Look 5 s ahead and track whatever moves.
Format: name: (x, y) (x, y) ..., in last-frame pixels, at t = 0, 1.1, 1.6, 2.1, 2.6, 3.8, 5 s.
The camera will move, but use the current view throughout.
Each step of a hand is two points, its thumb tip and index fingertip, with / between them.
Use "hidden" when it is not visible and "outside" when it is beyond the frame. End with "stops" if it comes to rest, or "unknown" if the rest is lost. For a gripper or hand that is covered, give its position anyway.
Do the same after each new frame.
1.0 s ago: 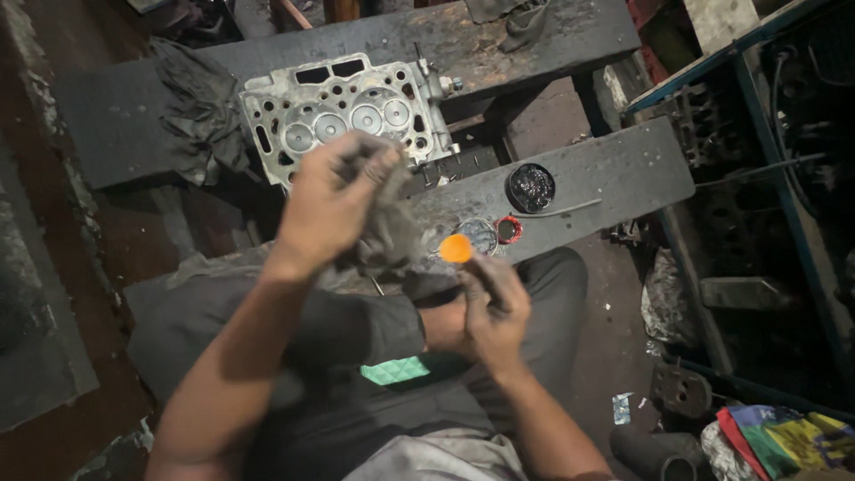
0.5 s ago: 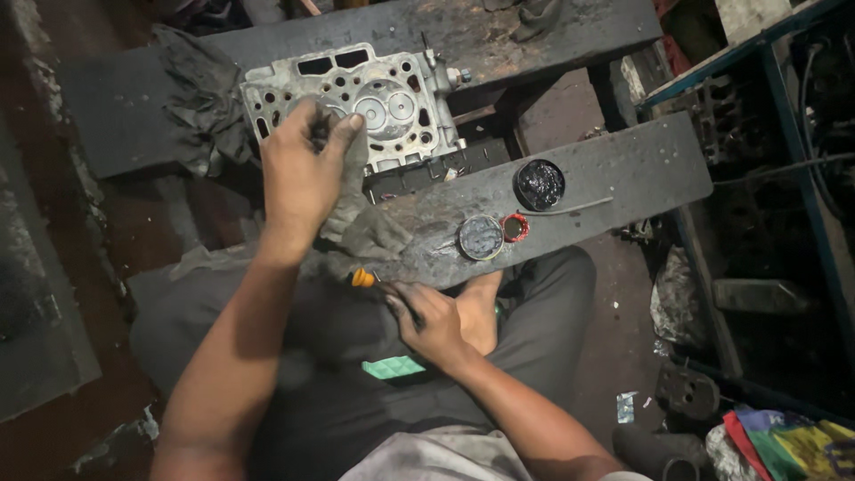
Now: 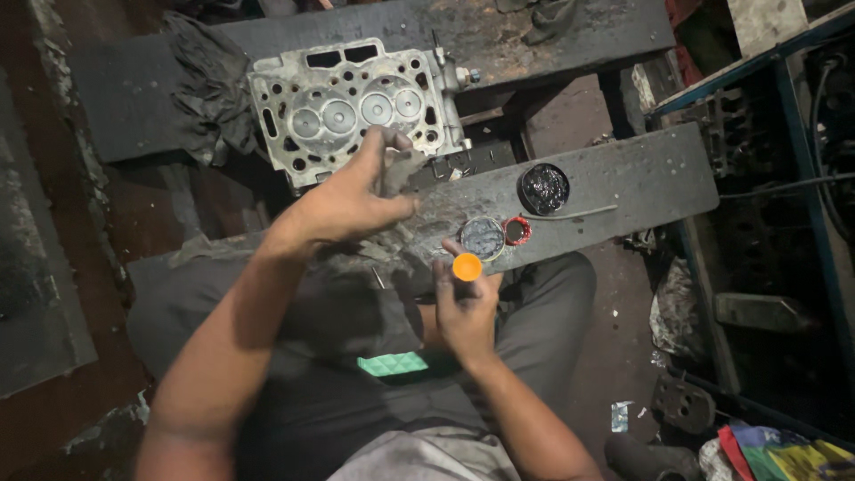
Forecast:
dirty grey-green rag: (391, 216) (396, 225) (389, 239) (399, 261) (411, 258) (451, 188) (451, 188)
valve lapping stick with orange suction cup: (466, 285) (479, 231) (458, 238) (468, 231) (507, 228) (441, 291) (444, 285)
left hand: (413, 201)/(404, 154) (395, 162)/(375, 171) (385, 197)/(372, 174) (424, 248)/(419, 226) (429, 232)/(423, 237) (450, 137)/(417, 91) (453, 141)/(414, 110)
right hand: (435, 269)/(442, 252) (441, 234)/(451, 229) (429, 243)/(433, 237) (444, 246)/(453, 230) (461, 238)/(484, 237) (435, 288)/(445, 288) (439, 286)/(450, 282)

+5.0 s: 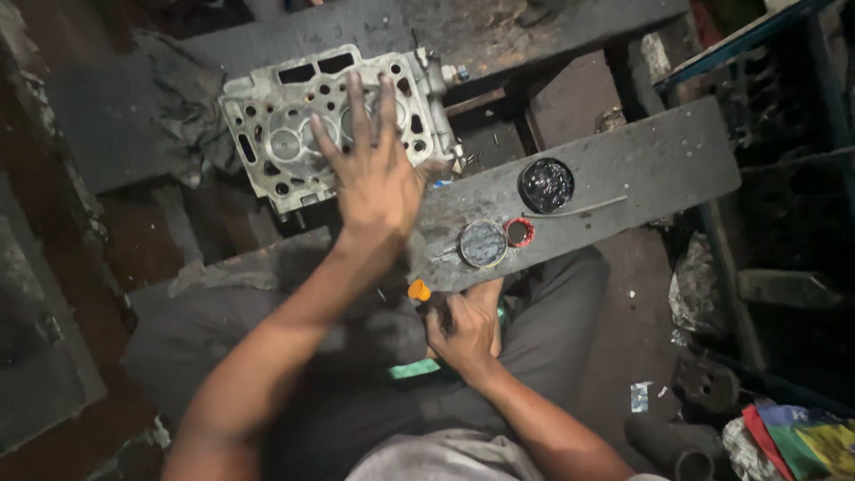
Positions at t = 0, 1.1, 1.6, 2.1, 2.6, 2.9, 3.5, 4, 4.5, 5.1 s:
dirty grey-green rag: (414, 249) (414, 249) (414, 249) (380, 271) (366, 293) (361, 314) (352, 346) (273, 421) (224, 459) (355, 272)
left hand: (432, 159)/(389, 128) (448, 182)/(386, 114) (391, 213)/(366, 198) (369, 230)/(360, 233) (395, 265)/(399, 246) (398, 256)/(405, 225) (378, 242)/(417, 234) (365, 263)/(344, 233) (343, 238)/(344, 215) (363, 202)/(375, 187)

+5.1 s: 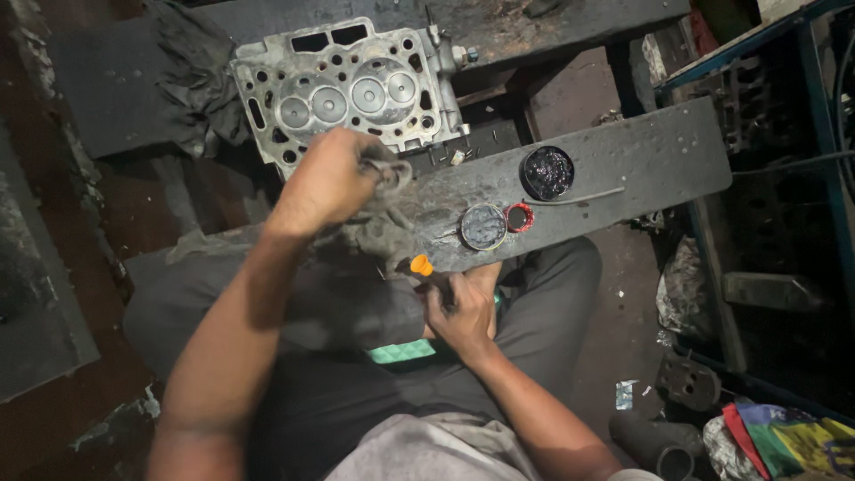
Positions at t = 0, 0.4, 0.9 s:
dirty grey-green rag: (378, 216) (384, 226) (431, 263)
valve lapping stick with orange suction cup: (438, 282) (441, 282) (467, 284)
left hand: (377, 169)/(388, 156) (401, 185)/(383, 174) (452, 255)/(439, 233)
right hand: (432, 285)/(441, 284) (434, 285)/(441, 279) (455, 277)/(461, 266)

